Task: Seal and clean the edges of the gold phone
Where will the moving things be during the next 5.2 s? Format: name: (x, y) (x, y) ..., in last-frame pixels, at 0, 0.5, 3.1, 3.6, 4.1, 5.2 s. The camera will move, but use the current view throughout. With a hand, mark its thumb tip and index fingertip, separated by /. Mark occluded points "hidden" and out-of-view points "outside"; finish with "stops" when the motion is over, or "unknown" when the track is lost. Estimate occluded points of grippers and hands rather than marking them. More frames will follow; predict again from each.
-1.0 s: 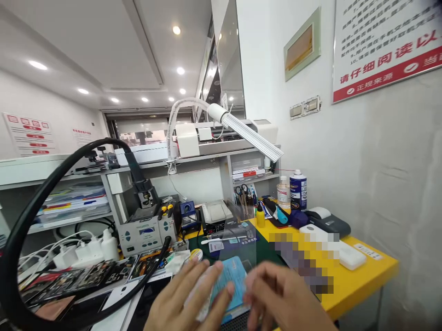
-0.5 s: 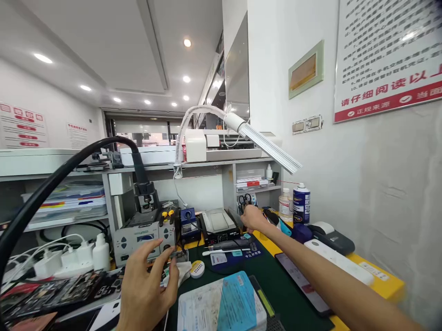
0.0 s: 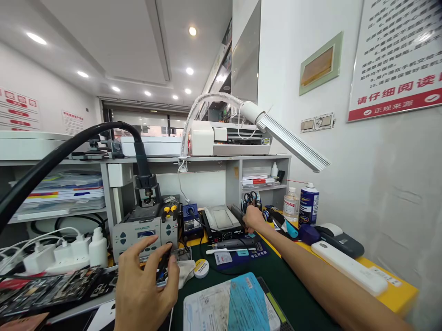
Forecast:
left hand: (172, 254)/(170, 245) (176, 255)/(174, 246) (179, 260)/(180, 250) (183, 261)/(183, 251) (182, 261)/(182, 252) outside/(215, 278)

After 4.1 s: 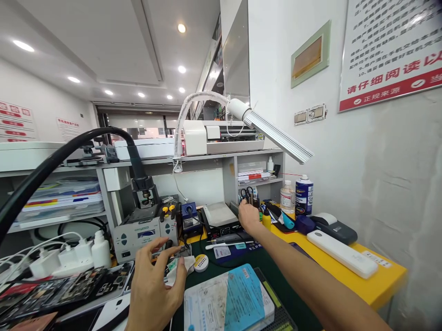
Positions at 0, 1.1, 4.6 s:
left hand: (179, 256)/(179, 248) (207, 319)/(212, 271) unknown

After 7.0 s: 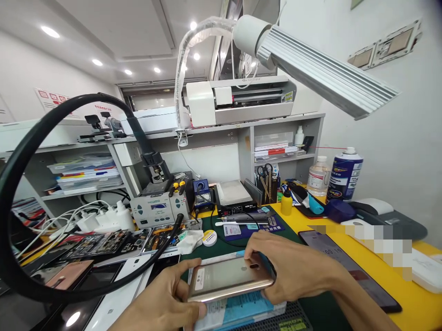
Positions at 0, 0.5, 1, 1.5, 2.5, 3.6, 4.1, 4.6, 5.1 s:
gold phone: (230, 278) (231, 286) (229, 287) (232, 282) (230, 287) (232, 283) (233, 286) (234, 285) (232, 289)
left hand: (208, 303)/(198, 263) (204, 329)/(202, 272) (185, 305)/(196, 261) (205, 298)/(215, 259) (203, 287)/(211, 262) unknown
right hand: (272, 292)/(255, 268) (278, 308)/(248, 265) (276, 305)/(246, 258) (261, 279)/(245, 239) (249, 250)/(255, 265) (240, 251)/(246, 258) (242, 247)/(247, 258) (242, 232)/(246, 244) (244, 218)/(260, 236)

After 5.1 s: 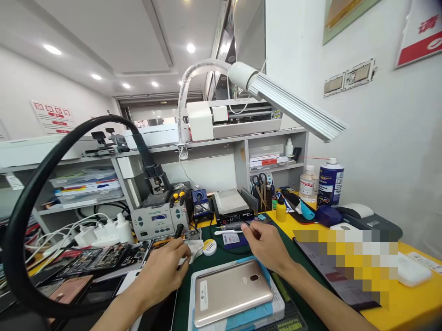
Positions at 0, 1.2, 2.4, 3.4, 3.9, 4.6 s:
white cleaning cloth with green stains: (193, 249) (226, 251) (234, 250) (234, 246) (231, 252) (233, 246)
left hand: (186, 257)/(188, 261) (219, 229)/(216, 229) (230, 238)/(222, 225) (221, 239)/(220, 242) (222, 238)/(217, 231) (228, 244)/(222, 256)
right hand: (242, 225)/(257, 242) (238, 255)/(231, 251) (245, 241)/(236, 249) (241, 237)/(244, 245) (239, 230)/(240, 245) (241, 223)/(241, 237)

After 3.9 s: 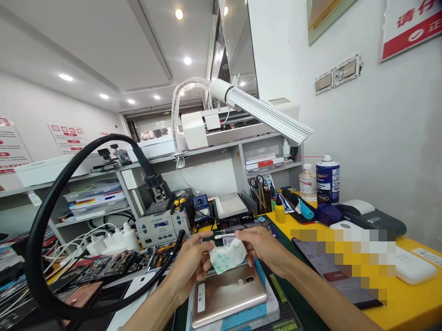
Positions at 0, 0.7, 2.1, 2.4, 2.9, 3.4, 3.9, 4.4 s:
white cleaning cloth with green stains: (228, 255) (229, 249) (235, 248) (233, 247) (233, 247) (226, 243) (231, 250) (224, 240)
left hand: (216, 241)/(214, 234) (221, 247)/(216, 258) (215, 228)/(220, 229) (224, 240)/(223, 233) (227, 243)/(233, 239) (221, 235)/(219, 244) (229, 241)/(227, 246) (216, 237)/(218, 237)
right hand: (232, 232)/(234, 247) (233, 226)/(235, 240) (233, 234)/(226, 244) (237, 224)/(226, 244) (237, 223)/(226, 243) (238, 219)/(236, 243) (230, 245)/(230, 245) (236, 233)/(232, 231)

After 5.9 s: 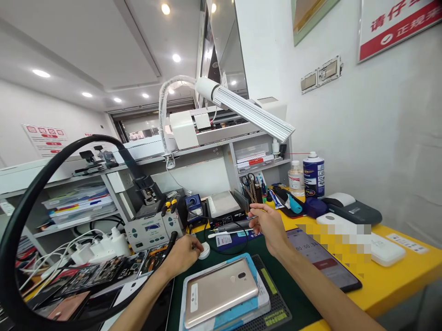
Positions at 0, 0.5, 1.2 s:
left hand: (204, 248)/(202, 250) (170, 230)/(171, 228) (166, 235)/(171, 232)
right hand: (250, 211)/(250, 206) (247, 217)/(248, 217) (241, 238)/(242, 233)

